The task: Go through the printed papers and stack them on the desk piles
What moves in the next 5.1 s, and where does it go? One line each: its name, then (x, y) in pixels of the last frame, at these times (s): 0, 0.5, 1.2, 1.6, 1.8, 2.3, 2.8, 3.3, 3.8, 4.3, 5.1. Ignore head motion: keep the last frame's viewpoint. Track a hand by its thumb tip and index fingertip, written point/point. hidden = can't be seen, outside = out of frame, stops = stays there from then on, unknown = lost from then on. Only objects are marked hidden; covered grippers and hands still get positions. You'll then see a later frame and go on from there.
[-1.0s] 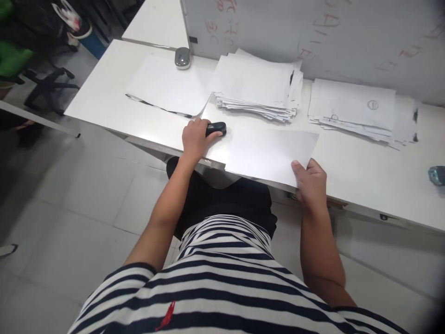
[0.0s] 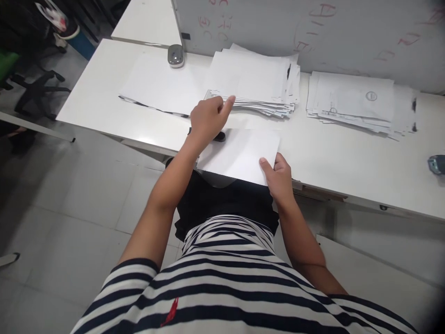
white paper set: (241, 154) (243, 155) (272, 145) (289, 163) (296, 160) (312, 158) (370, 98) (351, 94) stops
left hand: (231, 98)/(223, 113) (238, 112)/(224, 124) (217, 138)/(209, 128) (215, 136)/(204, 131) (213, 134)/(201, 130) (214, 138)/(204, 129) stops
right hand: (261, 158)/(261, 153) (260, 158)/(260, 153) (306, 152)/(302, 149) (321, 168)/(317, 165) (328, 169)/(324, 170) (343, 167)/(340, 167) (409, 102)/(400, 106) (281, 96)/(283, 80) (259, 104)/(257, 98) (271, 88)/(267, 83) (260, 98)/(259, 97)

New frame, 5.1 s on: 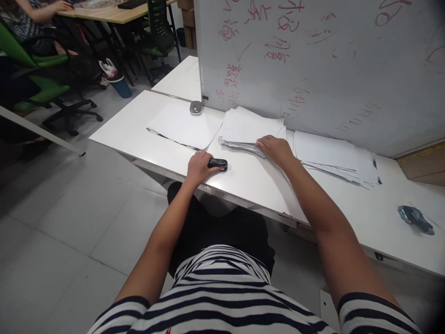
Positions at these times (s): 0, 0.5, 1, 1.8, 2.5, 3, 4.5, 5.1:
white paper set: (252, 129) (251, 129) (252, 124) (332, 133) (276, 194) (281, 201) (276, 182) (278, 184)
left hand: (222, 168)/(212, 162) (221, 168)/(212, 162) (221, 166)/(211, 161) (244, 146)/(247, 147) (267, 210)/(270, 205) (267, 211)/(275, 208) (253, 182)/(249, 171) (252, 178)/(251, 173)
right hand: (259, 143)/(258, 143) (257, 145)/(256, 144) (264, 140)/(267, 125) (336, 158)/(333, 157) (300, 213)/(296, 205) (283, 236)/(278, 231) (293, 188)/(296, 183) (292, 196)/(292, 194)

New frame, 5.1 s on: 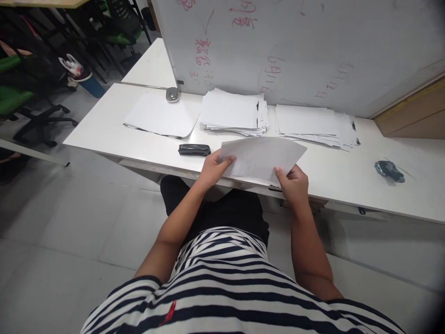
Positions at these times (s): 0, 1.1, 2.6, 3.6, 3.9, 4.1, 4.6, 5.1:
white paper set: (260, 160) (225, 172) (271, 168) (307, 120) stops
lightly printed paper set: hidden hidden hidden (229, 107) (229, 107) (229, 107) (237, 104) (236, 101)
left hand: (234, 157)/(234, 153) (203, 158)/(201, 148) (201, 143)/(198, 151) (199, 143)/(196, 152) stops
right hand: (275, 168)/(276, 167) (242, 177)/(240, 176) (297, 180)/(297, 178) (323, 112)/(356, 94) (244, 124)/(242, 117) (238, 129)/(236, 125) (252, 122)/(248, 124) (250, 123)/(247, 125)

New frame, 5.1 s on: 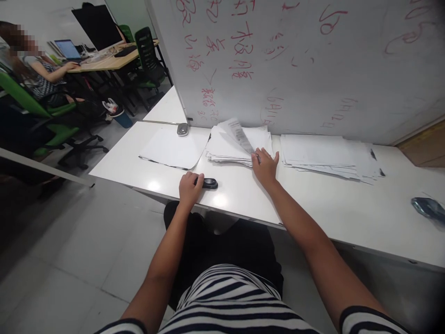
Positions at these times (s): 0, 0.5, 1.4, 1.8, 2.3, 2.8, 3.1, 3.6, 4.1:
lightly printed paper set: (238, 137) (246, 137) (242, 143) (246, 142) (248, 159) (257, 186) (237, 176) (268, 196) (239, 217)
left hand: (201, 176)/(200, 183) (235, 162)/(239, 151) (234, 157)/(234, 159) (235, 155)/(239, 155) (238, 178)/(235, 165) (243, 194)/(243, 191) (236, 197)/(235, 192) (238, 209)/(223, 183) (214, 193)/(211, 184)
right hand: (254, 155)/(251, 156) (264, 153)/(258, 148) (245, 160)/(243, 157) (245, 162)/(239, 153) (271, 172)/(271, 168) (258, 201)/(260, 194) (259, 208)/(270, 194) (280, 225)/(278, 220) (265, 230)/(263, 223)

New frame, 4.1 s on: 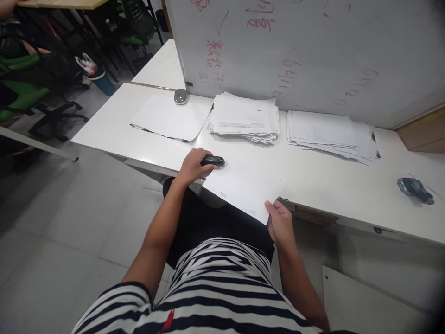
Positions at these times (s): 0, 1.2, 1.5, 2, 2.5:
lightly printed paper set: (245, 187) (239, 184) (239, 189) (304, 179) (279, 178)
left hand: (216, 167)/(212, 158) (231, 141)/(223, 150) (212, 153)/(210, 158) (209, 150)/(204, 160) (209, 149)/(204, 161)
right hand: (266, 202)/(263, 196) (259, 196)/(256, 192) (257, 198)/(254, 196) (315, 190)/(314, 192) (303, 190)/(301, 193)

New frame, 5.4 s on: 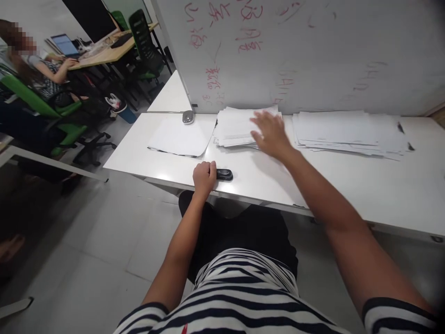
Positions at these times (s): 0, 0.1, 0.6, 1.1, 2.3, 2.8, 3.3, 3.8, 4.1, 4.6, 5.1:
paper set with printed text: (245, 126) (245, 126) (244, 126) (244, 124) (254, 195) (262, 185) (253, 181) (265, 181) (265, 188) (264, 188) (241, 191)
left hand: (213, 162)/(211, 174) (213, 162)/(211, 174) (212, 163)/(212, 174) (213, 163)/(212, 174) (233, 202)/(237, 201) (237, 183)/(240, 177) (234, 185)/(229, 176) (234, 184)/(211, 165) (223, 173)/(215, 163) (223, 177)/(217, 169) (222, 178)/(219, 165)
right hand: (250, 135)/(249, 123) (244, 138)/(244, 126) (245, 138)/(245, 133) (255, 134)/(255, 127) (258, 220)/(259, 205) (284, 190)/(283, 187) (275, 195)/(274, 189) (288, 197)/(288, 196) (287, 202)/(285, 201) (289, 203)/(285, 202) (260, 203)/(256, 201)

